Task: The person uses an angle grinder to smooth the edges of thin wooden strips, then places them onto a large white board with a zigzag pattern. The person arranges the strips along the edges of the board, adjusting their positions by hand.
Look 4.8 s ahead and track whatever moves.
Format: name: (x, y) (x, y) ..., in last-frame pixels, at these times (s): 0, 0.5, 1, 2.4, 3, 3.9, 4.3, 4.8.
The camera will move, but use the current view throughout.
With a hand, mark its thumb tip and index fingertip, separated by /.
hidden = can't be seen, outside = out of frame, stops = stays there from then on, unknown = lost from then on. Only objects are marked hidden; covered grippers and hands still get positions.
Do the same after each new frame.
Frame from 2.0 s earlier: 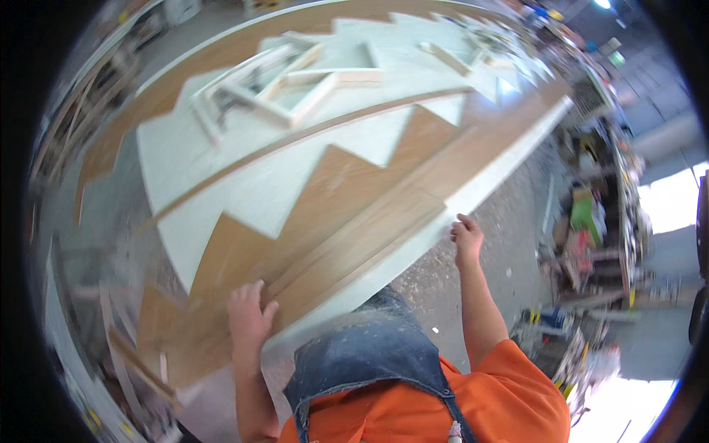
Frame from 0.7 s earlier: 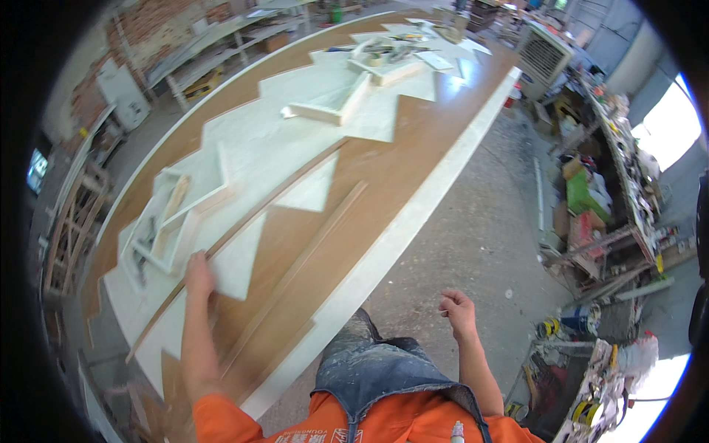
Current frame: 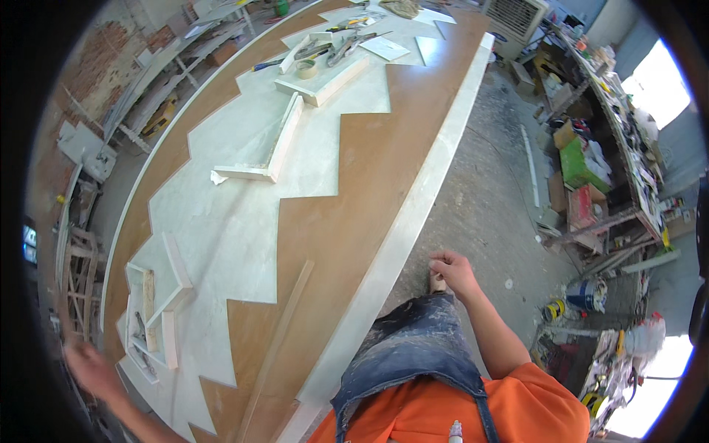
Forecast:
long thin wooden strip: (63, 299) (164, 353) (325, 374) (406, 212) (427, 178) (418, 183) (407, 210) (359, 296)
right hand: (434, 265)/(430, 258) (428, 177)/(420, 175) (422, 150)/(403, 140) (469, 81)/(465, 80) (467, 89)/(464, 88) (462, 91)/(459, 89) (459, 82)/(456, 80) (347, 212)/(328, 209)

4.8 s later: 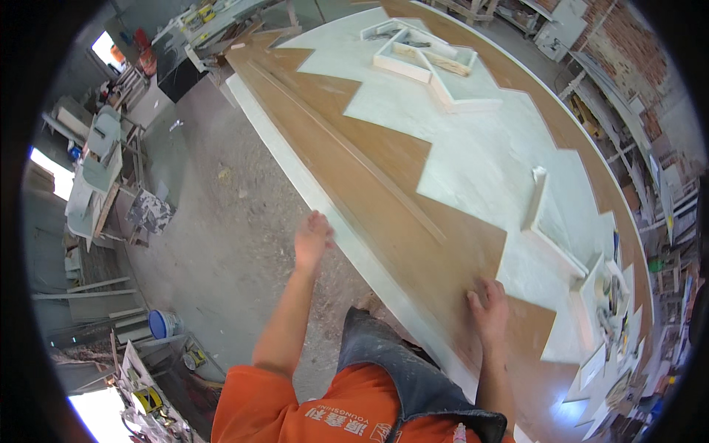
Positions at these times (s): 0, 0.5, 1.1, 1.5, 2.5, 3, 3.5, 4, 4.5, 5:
shorter thin wooden strip: (338, 138) (338, 138) (356, 196) (424, 335) outside outside outside (531, 440) stops
left hand: (324, 221)/(320, 213) (313, 185)/(298, 175) (313, 176)/(310, 173) (364, 204)/(363, 203) (519, 362)/(519, 368) (530, 440)/(526, 442) stops
right hand: (473, 296)/(483, 278) (437, 246)/(443, 229) (477, 357)/(483, 348) (483, 435)/(489, 437) outside outside outside stops

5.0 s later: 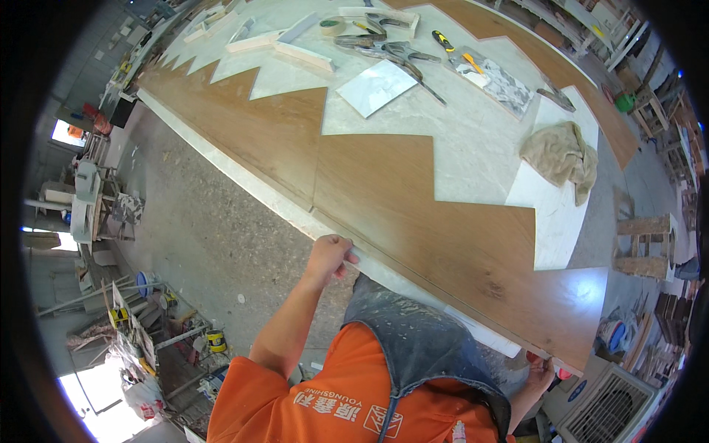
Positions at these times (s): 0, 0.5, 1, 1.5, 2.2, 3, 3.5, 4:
shorter thin wooden strip: (441, 295) (440, 294) (440, 293) (437, 295) (435, 287) (543, 348) stops
left hand: (348, 242)/(351, 249) (346, 239)/(351, 246) (346, 240)/(349, 248) (345, 242)/(343, 249) (351, 245)/(335, 216) (363, 330)/(363, 316) (454, 357)/(460, 341) outside
right hand: (551, 357)/(549, 351) (551, 358)/(549, 353) (550, 359)/(549, 353) (552, 355)/(548, 350) (553, 350)/(548, 343) (492, 403)/(486, 398) (470, 418)/(468, 414) (522, 424)/(519, 421)

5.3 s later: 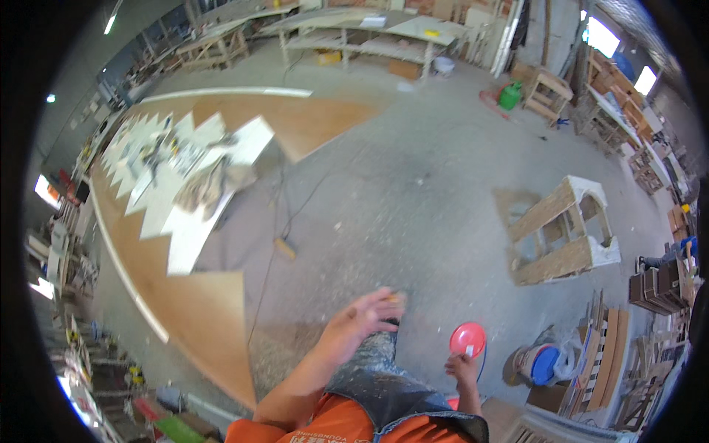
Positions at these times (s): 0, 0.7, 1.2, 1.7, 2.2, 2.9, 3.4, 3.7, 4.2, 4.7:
left hand: (372, 312)/(389, 291) (367, 228)/(359, 232) (352, 244)/(352, 257) (352, 20)/(350, 27) outside outside (284, 6)/(285, 8) (289, 25)/(290, 24) (297, 27)/(298, 26) (303, 16)/(301, 18)
right hand: (453, 356)/(452, 356) (498, 245)/(498, 247) (477, 117)/(476, 118) (433, 112)/(435, 114) (364, 72)/(364, 74) (327, 54)/(329, 57) (306, 29)/(308, 31) (309, 28)/(311, 30) (286, 29)/(287, 32) (272, 33)/(274, 35)

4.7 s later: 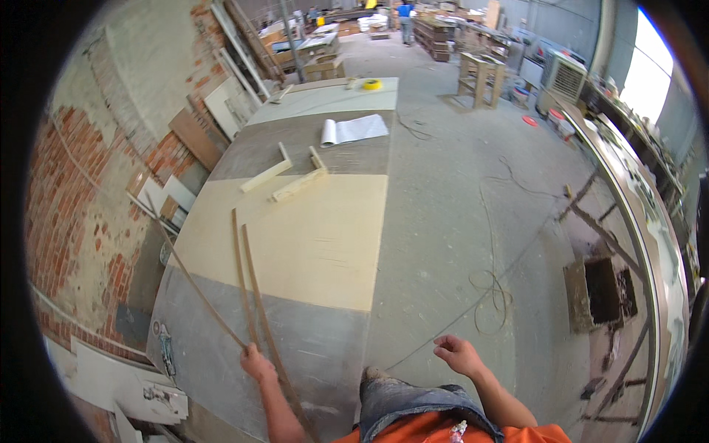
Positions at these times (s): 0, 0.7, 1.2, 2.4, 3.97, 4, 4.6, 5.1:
shorter thin wooden strip: (191, 280) (578, 270) (657, 330) hidden hidden outside outside (611, 441)
left hand: (248, 341)/(251, 346) (605, 306)/(603, 321) (672, 287)/(675, 300) unknown
right hand: (435, 351)/(437, 344) (564, 392)/(587, 362) (612, 413)/(628, 401) unknown

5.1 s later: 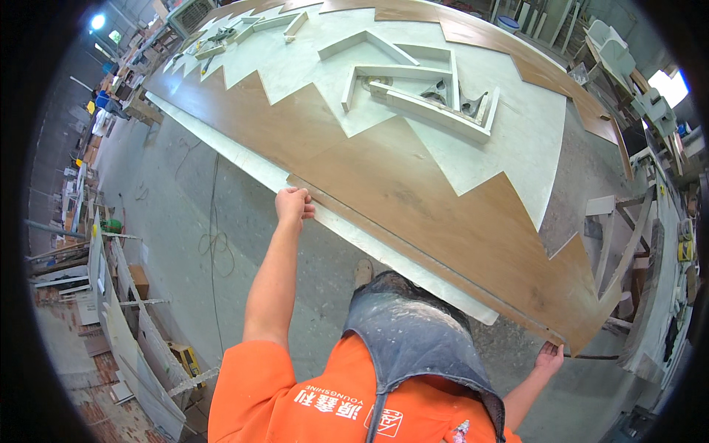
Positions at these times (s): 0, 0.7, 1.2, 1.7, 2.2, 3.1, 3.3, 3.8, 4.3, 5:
shorter thin wooden strip: (427, 266) (432, 266) (460, 280) (451, 255) stops
long thin wooden strip: hidden hidden hidden hidden (149, 394) (149, 394) (149, 394) (153, 390) (118, 373) (99, 286)
left hand: (304, 191)/(304, 191) (304, 185)/(288, 173) (282, 183)/(279, 182) (279, 327)/(267, 318) (259, 371)/(257, 372) (193, 405)/(194, 407) (182, 406)/(182, 408) (179, 402)/(178, 402) (153, 398)/(155, 401) (70, 289)/(75, 287)
right hand: (563, 344)/(560, 340) (561, 341)/(560, 335) (549, 334)/(543, 328) (442, 319)/(437, 320) (319, 298)/(321, 299) (184, 295)/(186, 293) (187, 294)/(190, 291) (188, 334)/(193, 330) (184, 334)/(188, 330) (133, 296)/(129, 273)

